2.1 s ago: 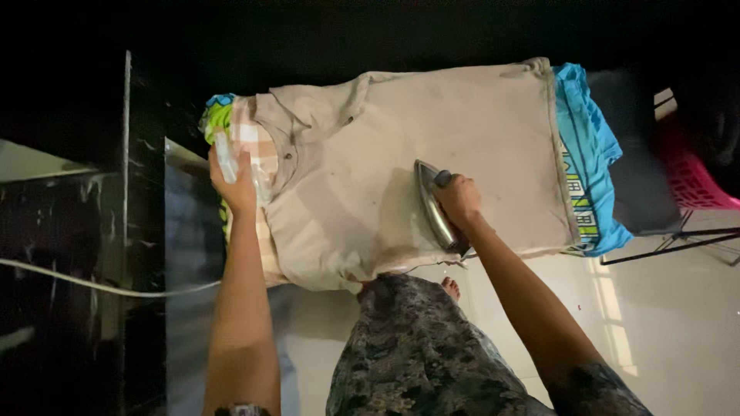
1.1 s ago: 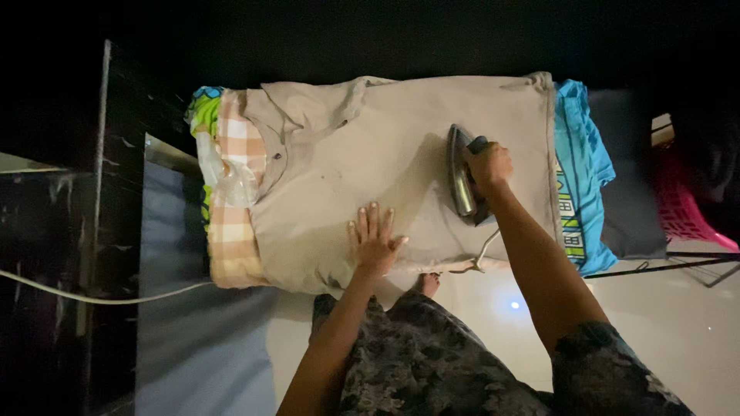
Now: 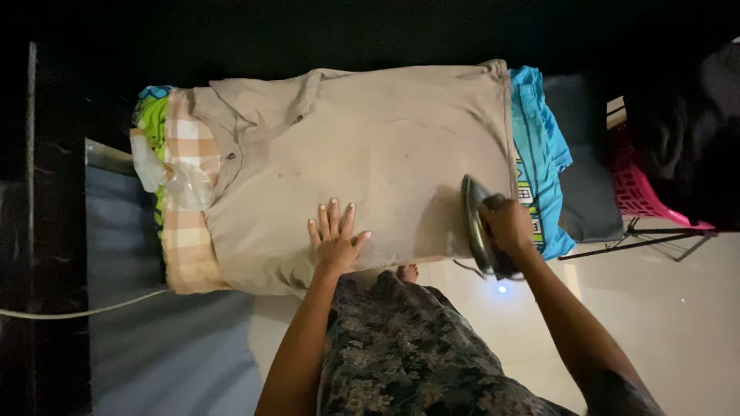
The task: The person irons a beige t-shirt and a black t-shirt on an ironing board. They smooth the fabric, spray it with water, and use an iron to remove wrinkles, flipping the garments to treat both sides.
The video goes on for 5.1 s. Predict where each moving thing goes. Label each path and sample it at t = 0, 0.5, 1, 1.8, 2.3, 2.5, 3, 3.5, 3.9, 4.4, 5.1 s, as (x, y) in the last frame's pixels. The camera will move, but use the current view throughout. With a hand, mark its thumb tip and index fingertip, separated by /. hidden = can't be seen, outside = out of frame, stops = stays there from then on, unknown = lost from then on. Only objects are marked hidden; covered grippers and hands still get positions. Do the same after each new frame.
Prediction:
steel clothes iron: (488, 229) (503, 175) (468, 229) (422, 245) (393, 235) (451, 223) (379, 215) (286, 204) (327, 184) (357, 205) (421, 176)
left hand: (368, 234)/(350, 205) (367, 236)/(349, 205) (353, 237)/(336, 208) (321, 245)/(309, 222) (251, 242)/(216, 244) (242, 240)/(226, 253) (238, 243)/(236, 252) (257, 242)/(250, 242) (254, 246)/(245, 245) (254, 246)/(243, 246) (240, 246)/(224, 242)
right hand: (480, 204)/(493, 209) (504, 148)/(514, 150) (457, 229)/(475, 220) (402, 264)/(405, 233) (375, 251)/(387, 231) (435, 223)/(454, 213) (361, 222)/(379, 206) (265, 208)/(282, 190) (298, 185)/(322, 167) (334, 210)/(357, 196) (403, 159)/(423, 158)

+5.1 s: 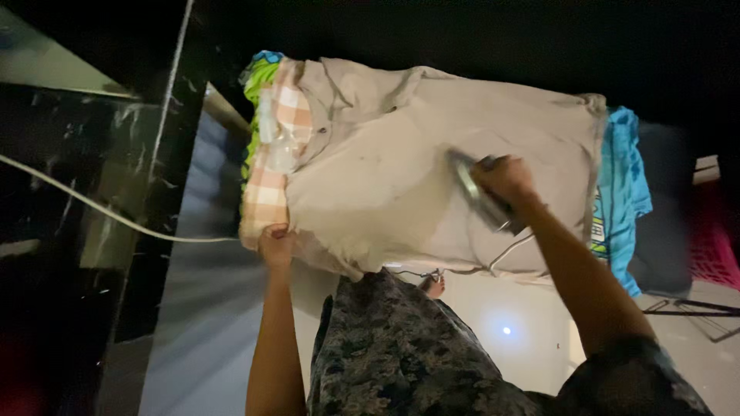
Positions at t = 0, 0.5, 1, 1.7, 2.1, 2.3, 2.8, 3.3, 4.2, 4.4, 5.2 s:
steel clothes iron: (486, 192) (503, 217) (495, 219) (518, 204) (504, 263) (464, 239) (477, 240) (477, 218) (482, 176) (482, 158) (528, 184)
left hand: (293, 229)/(279, 223) (417, 223)/(404, 196) (418, 221)/(406, 193) (405, 222)/(393, 193) (376, 210)/(371, 184) (356, 221)/(344, 193) (345, 215)/(343, 187) (496, 203)/(470, 189) (506, 165)/(485, 142) (506, 149)/(486, 128) (558, 171)/(545, 154)
right hand: (471, 172)/(490, 175) (496, 193)/(511, 206) (478, 206)/(494, 217) (510, 181)/(528, 192) (483, 262)/(495, 257) (444, 245)/(454, 228) (457, 234)/(467, 239) (518, 149)/(529, 146) (537, 115)/(539, 114) (558, 116)/(562, 117) (579, 164)/(571, 163)

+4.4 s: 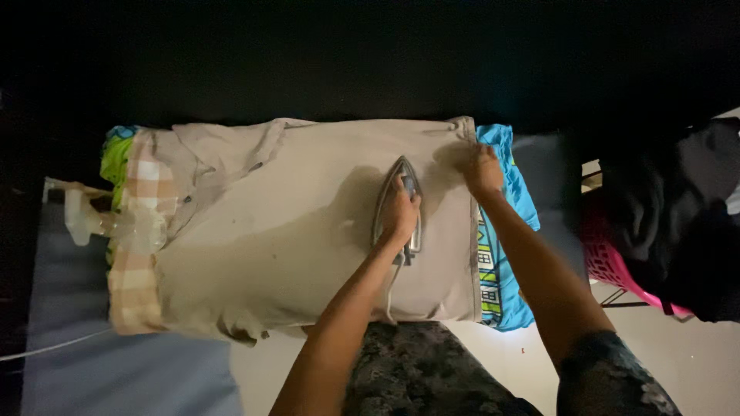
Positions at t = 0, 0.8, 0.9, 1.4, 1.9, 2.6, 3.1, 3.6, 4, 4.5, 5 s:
steel clothes iron: (398, 208) (448, 228) (448, 230) (437, 239) (440, 263) (462, 270) (445, 256) (403, 245) (463, 234) (534, 209) (526, 234)
left hand: (418, 198)/(398, 178) (469, 215)/(455, 198) (463, 206)/(452, 193) (365, 258)/(339, 228) (373, 254)/(348, 225) (378, 263)/(353, 233) (379, 264)/(354, 234) (357, 268)/(333, 241) (357, 266)/(334, 239) (349, 262)/(328, 236) (334, 265)/(314, 238)
right hand: (465, 157)/(470, 157) (488, 204)/(482, 202) (472, 203)/(469, 220) (434, 215)/(452, 211) (438, 234)/(454, 235) (462, 244)/(481, 247) (444, 238)/(452, 228) (399, 229)/(417, 225) (463, 211)/(482, 212) (581, 203)/(554, 206) (549, 253)/(540, 244)

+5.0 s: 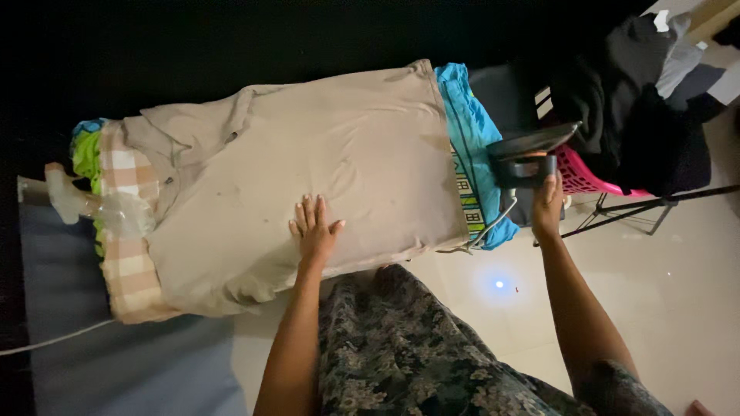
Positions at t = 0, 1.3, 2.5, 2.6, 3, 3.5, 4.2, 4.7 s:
steel clothes iron: (527, 156) (546, 154) stops
beige t-shirt: (306, 183) (327, 179) (351, 192) (352, 199) (363, 217) (347, 186) (348, 187) (337, 188)
left hand: (342, 223)/(319, 199) (197, 225)/(193, 220) (201, 274)/(200, 272) (214, 282)/(216, 286) (234, 312)/(232, 317) (241, 212)/(229, 212) (204, 140)/(177, 136) (195, 131)/(182, 141)
right hand: (551, 178)/(541, 173) (476, 206)/(486, 205) (521, 244)/(524, 237) (516, 257)/(517, 249) (502, 293)/(501, 286) (457, 187)/(460, 190) (446, 104)/(453, 105) (458, 88)/(468, 92)

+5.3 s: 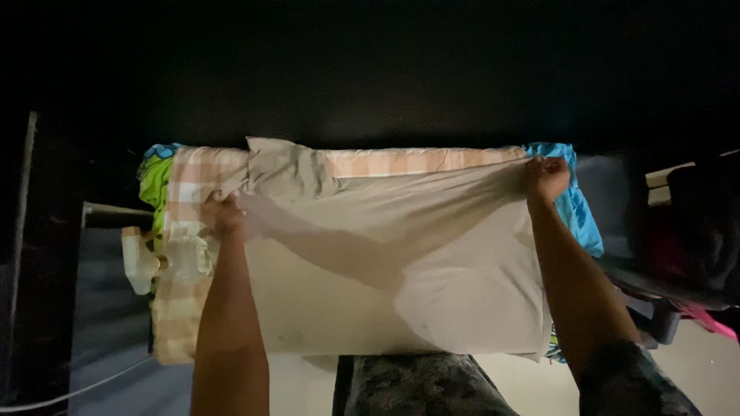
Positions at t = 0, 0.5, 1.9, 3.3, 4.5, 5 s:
steel clothes iron: (650, 298) (650, 298) (533, 278) (514, 263) (549, 226) (489, 302)
left hand: (236, 191)/(232, 195) (313, 256)/(303, 232) (409, 184)/(412, 172) (435, 243)/(422, 211) (432, 247)/(417, 212) (382, 256)/(365, 228)
right hand: (538, 153)/(544, 156) (425, 287)/(437, 257) (501, 264)/(523, 267) (503, 237)/(513, 241) (542, 195)/(557, 205) (466, 288)/(481, 272)

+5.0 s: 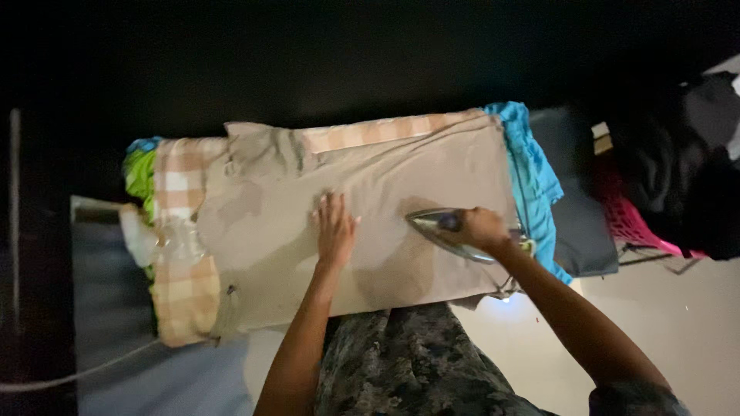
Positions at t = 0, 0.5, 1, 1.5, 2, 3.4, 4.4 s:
steel clothes iron: (456, 233) (377, 193) (340, 204) (313, 248) (293, 240) (378, 248) (463, 184)
left hand: (361, 219)/(341, 193) (332, 261)/(302, 237) (284, 277)/(242, 261) (274, 290)/(231, 262) (275, 294)/(223, 265) (336, 253)/(315, 222) (349, 258)/(324, 226)
right hand: (440, 235)/(455, 220) (357, 186)/(379, 173) (317, 196)/(341, 186) (295, 263)/(296, 237) (273, 251)/(287, 231) (364, 236)/(383, 226) (461, 169)/(476, 172)

